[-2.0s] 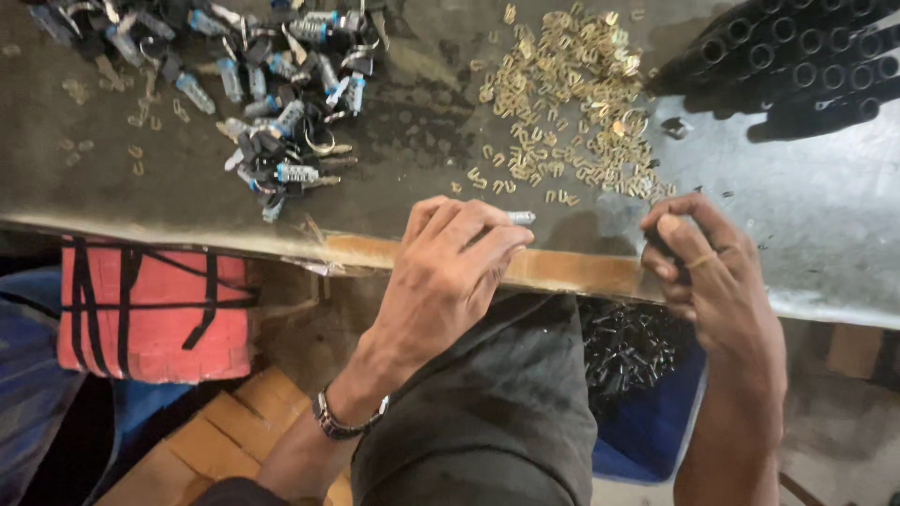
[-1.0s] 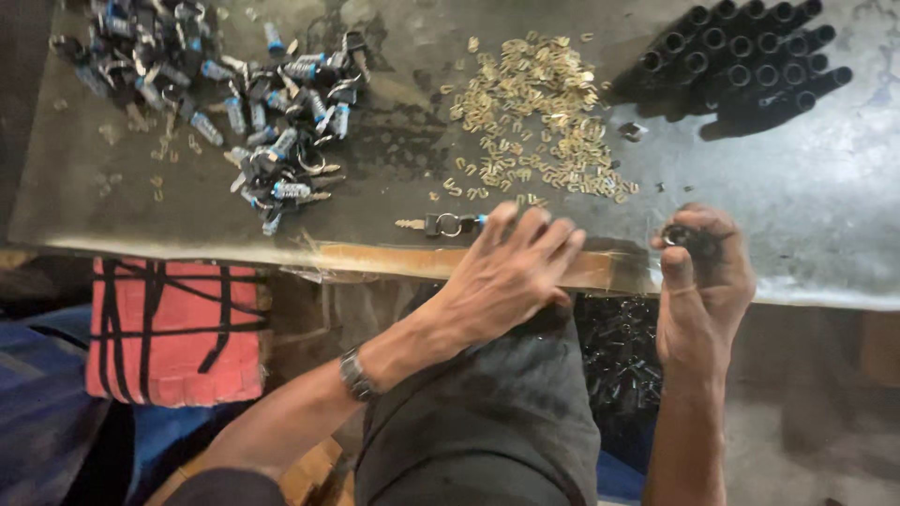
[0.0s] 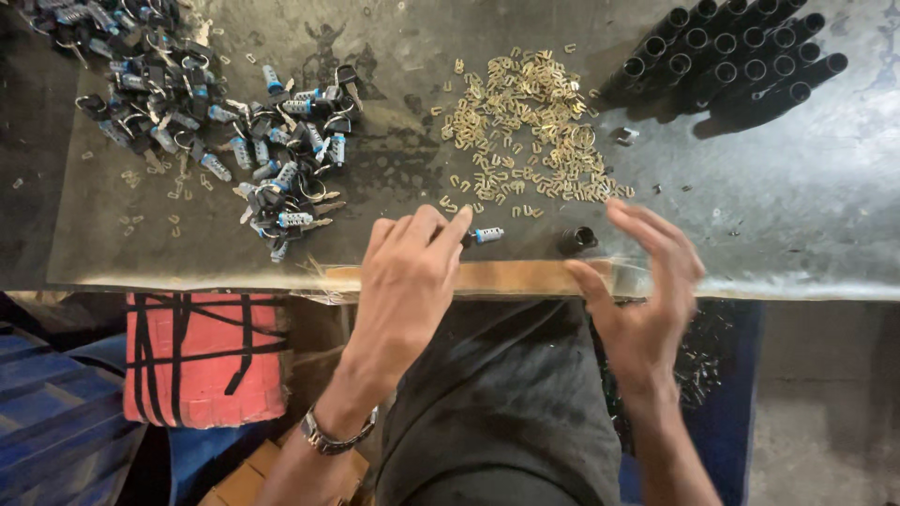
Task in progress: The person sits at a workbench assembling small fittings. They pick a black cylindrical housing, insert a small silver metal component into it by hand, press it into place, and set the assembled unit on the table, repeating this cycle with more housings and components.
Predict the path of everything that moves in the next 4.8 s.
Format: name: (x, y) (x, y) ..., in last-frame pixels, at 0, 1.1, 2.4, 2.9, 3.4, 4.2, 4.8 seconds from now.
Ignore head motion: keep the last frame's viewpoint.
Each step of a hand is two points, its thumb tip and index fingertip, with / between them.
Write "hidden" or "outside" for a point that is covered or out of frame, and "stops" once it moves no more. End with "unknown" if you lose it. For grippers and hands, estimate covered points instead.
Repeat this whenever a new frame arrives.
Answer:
silver and blue lock cylinder with keys: (485, 235) (540, 348) (540, 362) (486, 338) (515, 341) (566, 377) (581, 398)
black cylindrical housing: (581, 239) (581, 239) (581, 239) (581, 239) (631, 338) (598, 390) (604, 401)
left hand: (459, 247)/(468, 218) (521, 339)/(523, 327) (536, 361)/(538, 346) (499, 342)/(502, 331) (501, 352)/(536, 329) (553, 384)/(537, 404) (563, 407)/(555, 400)
right hand: (569, 268)/(611, 231) (552, 366)/(530, 325) (546, 380)/(553, 368) (573, 280)/(620, 249) (641, 355)/(638, 319) (627, 372)/(616, 368) (619, 373)/(616, 393)

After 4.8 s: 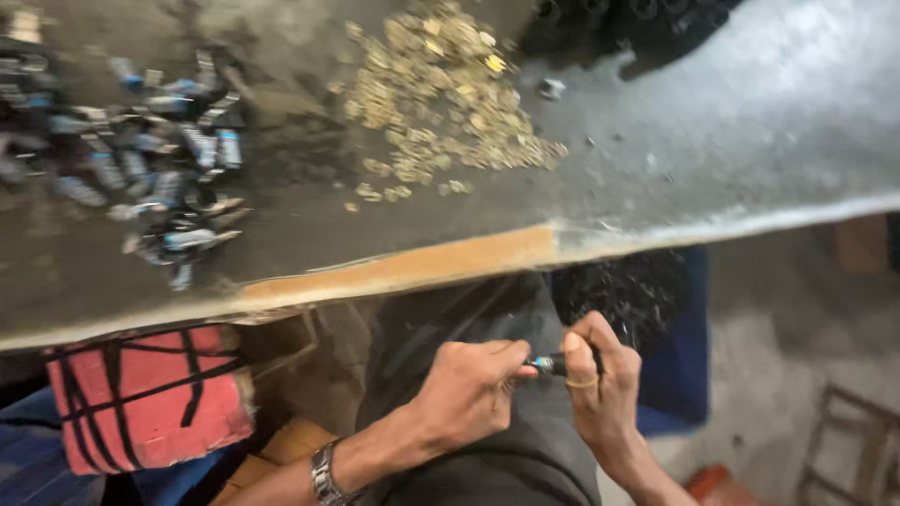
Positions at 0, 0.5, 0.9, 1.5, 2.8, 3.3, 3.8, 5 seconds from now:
silver and blue lock cylinder with keys: (541, 364) (546, 369) (515, 319) (460, 220) (441, 193) (417, 202) hidden (414, 213)
black cylindrical housing: (562, 364) (567, 371) (540, 318) (490, 216) (549, 195) (519, 162) (544, 162) (534, 189)
left hand: (523, 378)/(514, 373) (530, 385)/(511, 383) (500, 333)/(480, 332) (448, 224)/(441, 232) (410, 198)/(428, 250) (405, 221)/(404, 195) (468, 244)/(459, 203) (405, 250)/(405, 235)
right hand: (574, 334)/(574, 353) (575, 334)/(566, 356) (550, 281)/(527, 307) (490, 175)/(478, 208) (572, 142)/(539, 181) (529, 171)/(513, 130) (532, 179)/(535, 142) (424, 243)/(443, 205)

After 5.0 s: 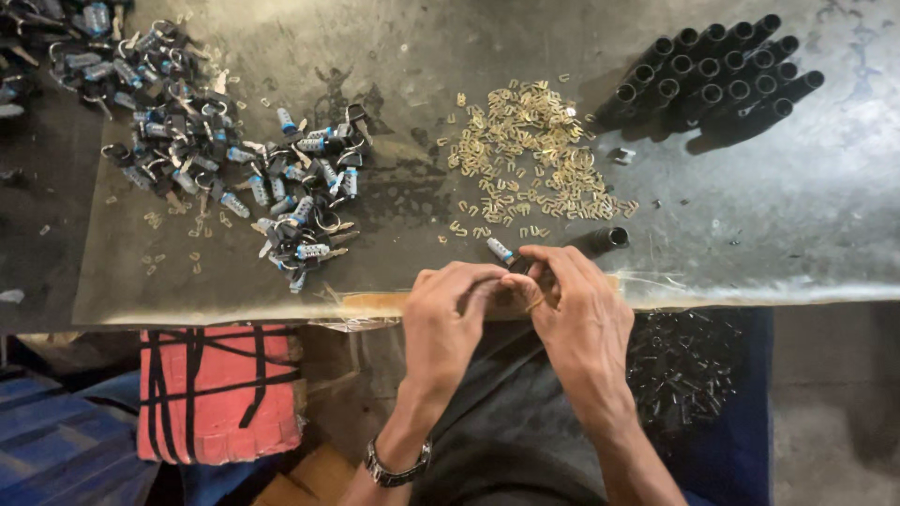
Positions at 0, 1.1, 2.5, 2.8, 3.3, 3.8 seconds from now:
silver and blue lock cylinder with keys: (502, 252) (547, 351) (526, 362) (492, 342) (534, 365) (571, 389)
black cylindrical housing: (607, 240) (607, 240) (607, 240) (617, 239) (672, 357) (619, 398)
left hand: (491, 282)/(493, 270) (509, 348)/(511, 334) (516, 363)/(528, 355) (484, 340)/(505, 340) (519, 359)/(555, 360) (546, 389)/(551, 438)
right hand: (508, 278)/(528, 248) (535, 364)/(569, 355) (539, 382)/(582, 359) (594, 250)/(633, 222) (703, 372)/(673, 346) (655, 375)/(639, 374)

